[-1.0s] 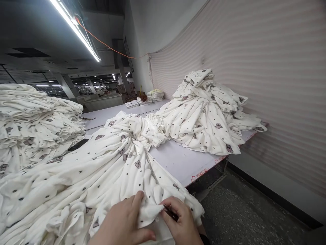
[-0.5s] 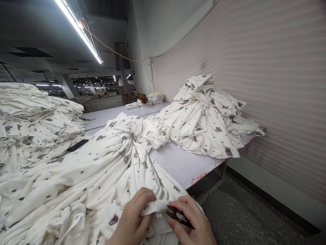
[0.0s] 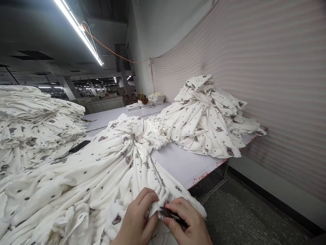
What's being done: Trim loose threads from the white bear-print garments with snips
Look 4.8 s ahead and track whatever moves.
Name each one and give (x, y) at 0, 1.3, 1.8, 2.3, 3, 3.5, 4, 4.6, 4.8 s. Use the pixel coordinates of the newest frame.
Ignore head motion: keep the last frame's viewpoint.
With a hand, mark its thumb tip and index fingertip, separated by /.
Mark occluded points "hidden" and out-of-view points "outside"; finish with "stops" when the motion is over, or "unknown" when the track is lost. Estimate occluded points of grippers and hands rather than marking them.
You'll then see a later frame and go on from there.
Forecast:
black thread snips: (173, 216) (170, 203) (189, 201) (185, 210) outside (178, 236) (193, 229) (184, 242) (181, 236)
white bear-print garments: (116, 182) (114, 181) (122, 183) (122, 193) (119, 190) (120, 200) stops
left hand: (153, 211)/(160, 204) (158, 195)/(160, 199) (123, 173)/(126, 177) unknown
right hand: (167, 218)/(162, 209) (163, 203)/(159, 198) (178, 203)/(176, 196) (182, 209)/(176, 204) outside/(170, 227) (177, 239)/(171, 224) (190, 228)/(183, 222) (177, 234)/(173, 235) (173, 233)/(170, 233)

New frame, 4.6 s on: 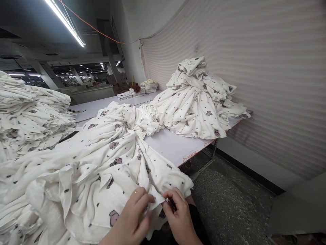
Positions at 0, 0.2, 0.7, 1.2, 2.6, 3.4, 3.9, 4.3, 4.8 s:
black thread snips: (172, 203) (169, 200) (166, 201) (161, 196) (184, 194) (184, 197) (184, 196) (183, 201) (178, 197)
white bear-print garments: (115, 176) (112, 176) (111, 174) (111, 173) (112, 169) (121, 163) stops
left hand: (148, 206)/(153, 205) (152, 201)/(155, 204) (154, 198)/(158, 197) (152, 196)/(153, 192) (142, 194)/(147, 183) (168, 191)/(172, 183) (166, 194)/(168, 200) (162, 194)/(166, 203) (164, 189)/(158, 197)
right hand: (166, 199)/(162, 200) (163, 198)/(160, 198) (160, 199)/(156, 193) (157, 194)/(152, 195) (178, 188)/(179, 183) (178, 194)/(177, 188) (181, 193)/(179, 187) (178, 202)/(174, 194) (172, 194)/(171, 188)

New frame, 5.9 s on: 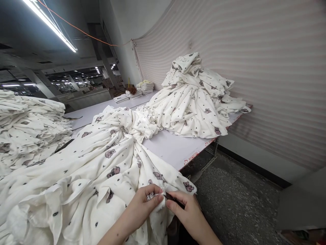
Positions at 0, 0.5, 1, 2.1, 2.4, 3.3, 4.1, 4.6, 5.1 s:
black thread snips: (174, 200) (172, 195) (165, 180) (159, 171) (159, 165) (161, 179) (157, 178) (156, 178) (151, 175)
white bear-print garments: (113, 177) (114, 177) (115, 171) (110, 158) (109, 162) (107, 162) (104, 162) stops
left hand: (163, 194)/(162, 197) (165, 193)/(165, 197) (158, 177)/(159, 180) (94, 139)/(97, 139) (146, 176)/(148, 172) (146, 184)/(148, 180) (138, 179)/(143, 177) (139, 178)/(144, 177) (140, 173)/(144, 173)
right hand: (166, 201)/(163, 195) (165, 195)/(162, 201) (160, 177)/(160, 179) (156, 171)/(153, 171) (155, 163)/(153, 166) (156, 175)/(154, 179) (151, 178)/(148, 179) (151, 179)/(150, 172) (147, 172)/(145, 173)

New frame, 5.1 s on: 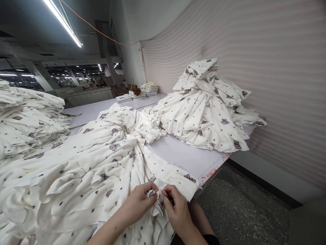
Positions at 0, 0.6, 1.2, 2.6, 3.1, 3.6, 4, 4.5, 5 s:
black thread snips: (170, 198) (167, 196) (168, 197) (174, 189) (196, 194) (193, 204) (190, 194) (180, 187) (177, 191)
white bear-print garments: (112, 177) (113, 176) (114, 176) (121, 172) (124, 172) (124, 169) (122, 171) (120, 170) (118, 170)
left hand: (156, 196)/(161, 195) (158, 190)/(158, 193) (160, 188)/(160, 191) (169, 182)/(171, 187) (159, 163)/(157, 170) (166, 190)/(165, 193) (170, 190)/(171, 196) (171, 187)/(174, 187) (168, 181)/(171, 181)
right hand: (165, 194)/(162, 194) (164, 196)/(160, 188) (162, 195)/(159, 189) (167, 187)/(165, 188) (191, 189)/(190, 188) (191, 203)/(190, 192) (184, 188)/(183, 191) (172, 182)/(171, 186) (173, 189)/(169, 182)

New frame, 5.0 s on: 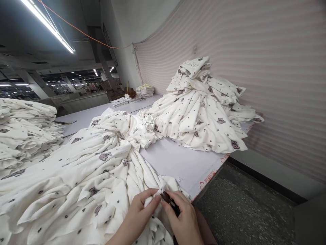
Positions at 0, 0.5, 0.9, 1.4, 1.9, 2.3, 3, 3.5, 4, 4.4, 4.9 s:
black thread snips: (171, 203) (170, 199) (173, 199) (177, 205) (192, 201) (180, 198) (181, 193) (179, 203) (176, 204) (176, 203) (171, 201)
white bear-print garments: (104, 185) (104, 186) (104, 187) (104, 188) (108, 190) (106, 192) (106, 188) stops
left hand: (160, 193)/(165, 192) (161, 194)/(165, 192) (159, 197)/(165, 192) (157, 201)/(164, 193) (99, 170)/(92, 173) (120, 195)/(142, 187) (140, 197)/(145, 204) (164, 201)/(169, 198) (163, 195)/(163, 201) (163, 194)/(163, 200) (163, 193)/(164, 192)
right hand: (166, 201)/(163, 193) (163, 197)/(162, 191) (166, 199)/(163, 192) (172, 204)/(167, 196) (184, 199)/(186, 196) (174, 195)/(172, 192) (182, 197)/(178, 186) (173, 200)/(170, 201) (172, 203)/(168, 195) (171, 200)/(167, 193) (166, 199)/(164, 190)

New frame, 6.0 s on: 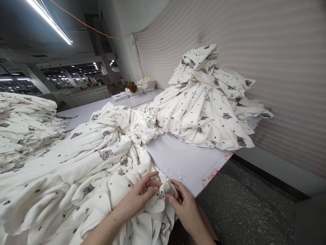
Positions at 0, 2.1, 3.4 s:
black thread snips: (177, 191) (138, 136) (156, 133)
white bear-print garments: (106, 182) (68, 166) (96, 167)
left hand: (155, 185)/(158, 173) (128, 184)/(128, 178) (146, 179)/(141, 170)
right hand: (169, 192)/(168, 184) (141, 136)/(134, 135) (156, 133)/(158, 131)

